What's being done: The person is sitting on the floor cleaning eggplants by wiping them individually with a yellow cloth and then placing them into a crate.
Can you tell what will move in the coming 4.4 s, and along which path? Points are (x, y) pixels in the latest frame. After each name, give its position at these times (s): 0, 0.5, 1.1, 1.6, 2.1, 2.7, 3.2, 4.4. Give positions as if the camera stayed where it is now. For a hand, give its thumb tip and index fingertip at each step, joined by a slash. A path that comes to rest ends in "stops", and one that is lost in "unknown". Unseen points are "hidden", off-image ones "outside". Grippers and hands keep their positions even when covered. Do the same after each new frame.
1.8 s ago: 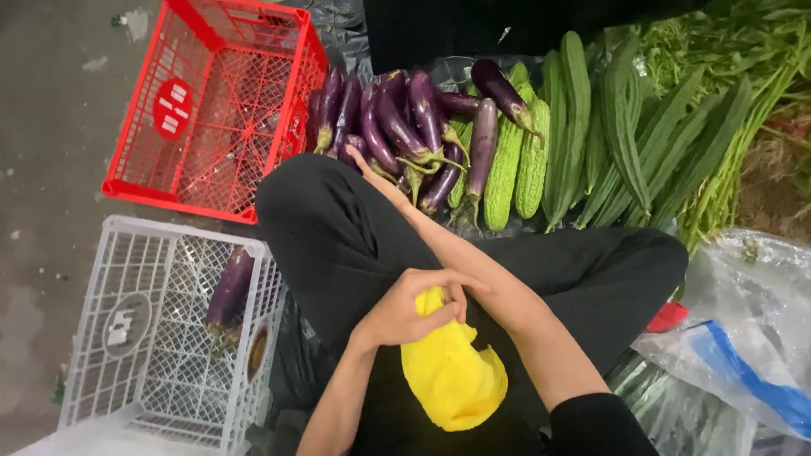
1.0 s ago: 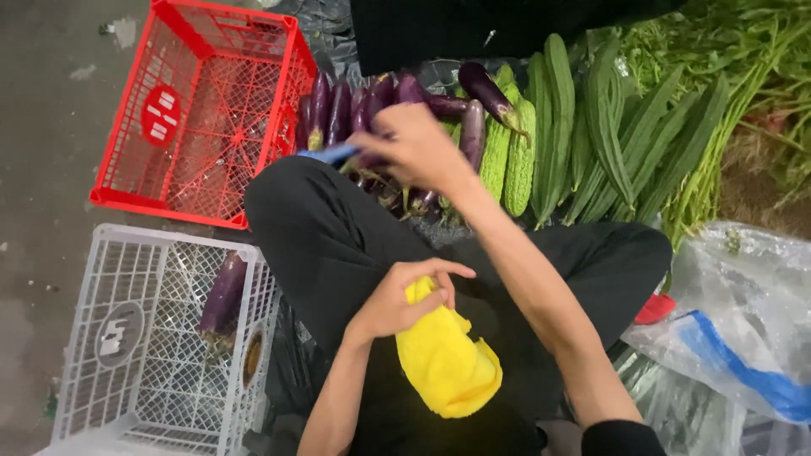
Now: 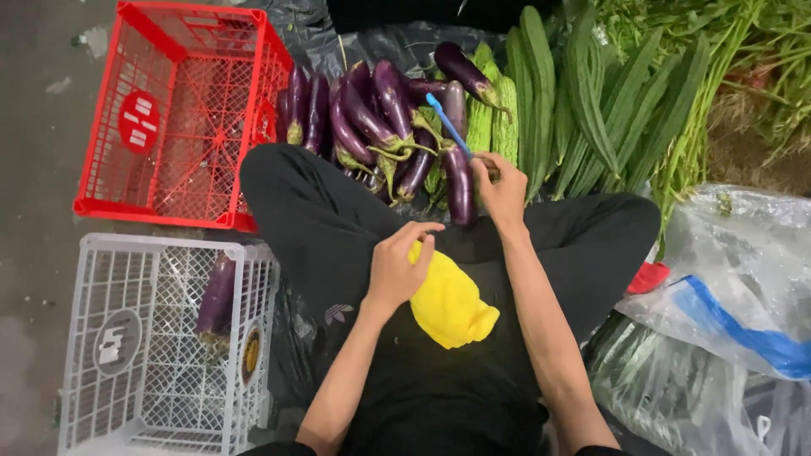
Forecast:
yellow cloth: (449, 301) (458, 310) (468, 334) (482, 240) (545, 211) (560, 210) (546, 209) (488, 227)
purple eggplant: (459, 185) (459, 185) (459, 185) (453, 178) (448, 171) (475, 184) (446, 190) (454, 177)
blue plastic peeler: (447, 124) (464, 134) (332, 410) stops
left hand: (430, 236)/(444, 229) (439, 243)/(452, 242) (463, 238)/(465, 229) (455, 159)/(480, 160) (454, 212)/(472, 183) (497, 201)/(471, 160) (441, 179)/(436, 152) (464, 201)/(464, 173)
right hand: (473, 163)/(476, 155) (485, 160)/(487, 156) (434, 237)/(427, 230) (493, 250)/(502, 190) (541, 230)/(545, 219) (553, 233)/(552, 216) (560, 234)/(556, 213) (645, 159)/(679, 142)

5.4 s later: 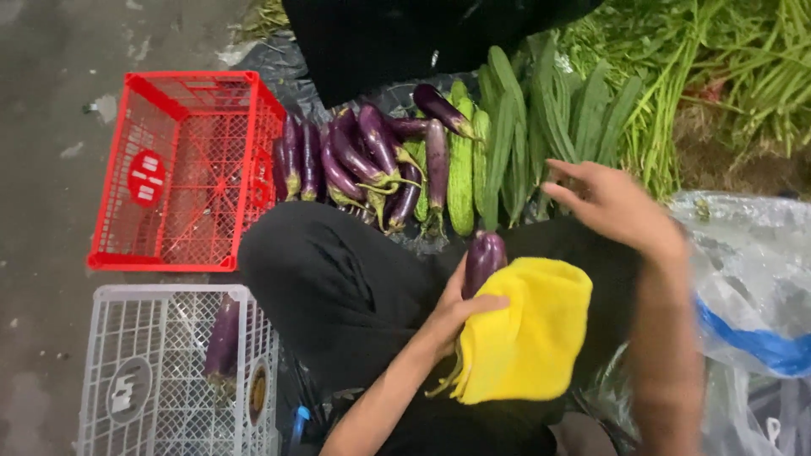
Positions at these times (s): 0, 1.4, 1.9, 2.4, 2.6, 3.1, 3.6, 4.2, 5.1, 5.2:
yellow cloth: (525, 329) (479, 317) (485, 328) (475, 326) (476, 331) (473, 326) (473, 311) (465, 281) (474, 265) (475, 263)
purple eggplant: (484, 266) (447, 250) (465, 269) (454, 265) (457, 270) (452, 267) (442, 256) (421, 241) (436, 241) (436, 239)
long green ridge gourd: (618, 127) (618, 127) (606, 140) (598, 142) (615, 133) (585, 122) (556, 144) stops
left hand: (498, 303)/(495, 246) (461, 285)/(465, 248) (482, 297)/(475, 251) (474, 292)/(454, 249) (461, 301)/(468, 258) (461, 295)/(454, 251) (452, 279)/(437, 246) (437, 246)/(414, 235) (471, 252)/(427, 212) (469, 250)/(428, 213)
right hand: (552, 194)/(550, 164) (756, 211)/(722, 190) (592, 178)/(620, 165) (585, 169)/(613, 152) (625, 168)/(632, 148) (571, 160)/(583, 134) (540, 193)/(535, 177) (500, 242)/(476, 238) (497, 259)/(461, 238) (498, 255)/(482, 240)

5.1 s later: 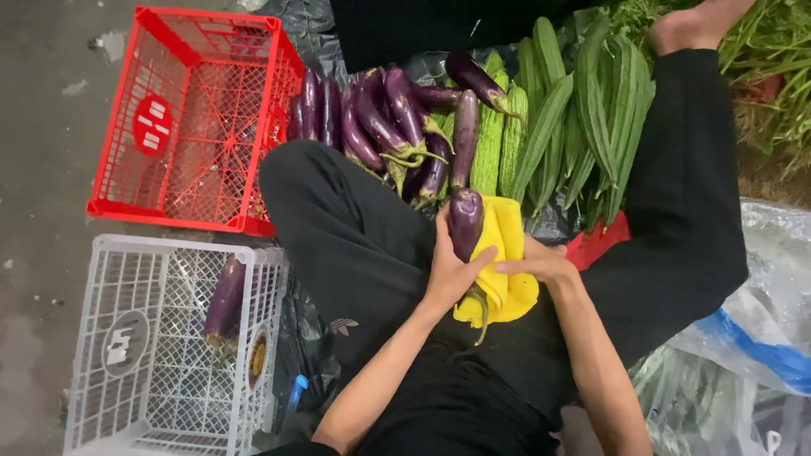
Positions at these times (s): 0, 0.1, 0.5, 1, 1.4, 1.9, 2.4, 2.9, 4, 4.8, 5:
yellow cloth: (504, 260) (506, 257) (548, 301) (502, 294) (494, 281) (472, 270) (487, 242) (454, 266) (460, 238) (453, 231) (436, 252)
purple eggplant: (466, 231) (466, 228) (517, 265) (464, 250) (450, 236) (448, 230) (466, 264) (450, 226) (443, 253) (437, 256) (428, 211)
left hand: (504, 245)/(458, 198) (502, 244)/(459, 199) (540, 311)/(522, 238) (492, 282)/(461, 229) (481, 258)/(443, 216) (439, 223)/(444, 211) (445, 240)/(476, 233) (432, 233)/(442, 209) (439, 235)/(449, 220) (431, 229)/(443, 219) (417, 229)/(437, 224)
right hand: (524, 253)/(486, 228) (522, 248)/(506, 231) (477, 167)/(463, 158) (477, 176)/(462, 167) (509, 170)/(489, 163) (434, 311)/(477, 223) (466, 217)/(496, 177) (435, 285)/(439, 242) (457, 223)/(464, 205) (443, 219)/(454, 184) (430, 255)/(437, 217)

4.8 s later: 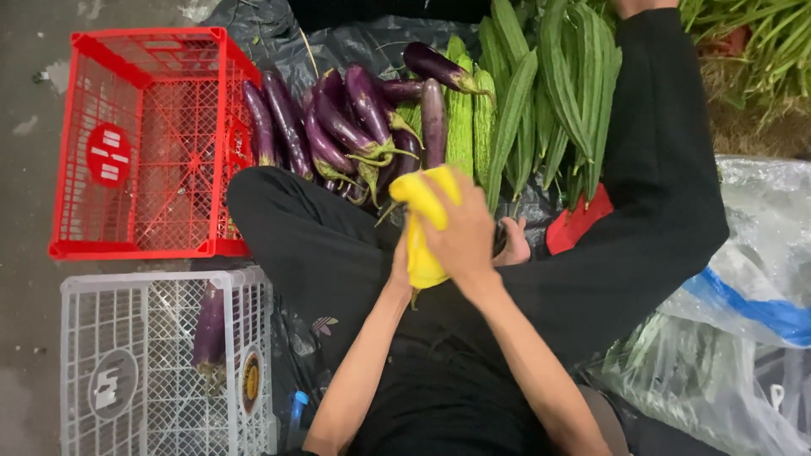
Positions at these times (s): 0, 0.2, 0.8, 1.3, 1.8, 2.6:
yellow cloth: (426, 223) (411, 246) (430, 221) (419, 276) (434, 205) (433, 218)
purple eggplant: (418, 247) (405, 203) (425, 247) (414, 212) (426, 266) (423, 270)
left hand: (409, 221)/(421, 209) (396, 222)/(415, 214) (398, 215)/(432, 217) (405, 203)/(433, 210) (394, 202)/(428, 200) (405, 193)/(434, 187)
right hand: (415, 211)/(421, 175) (406, 250)/(407, 211) (424, 205)/(425, 171) (408, 273)/(431, 228) (421, 189)/(438, 166) (424, 199)/(441, 172)

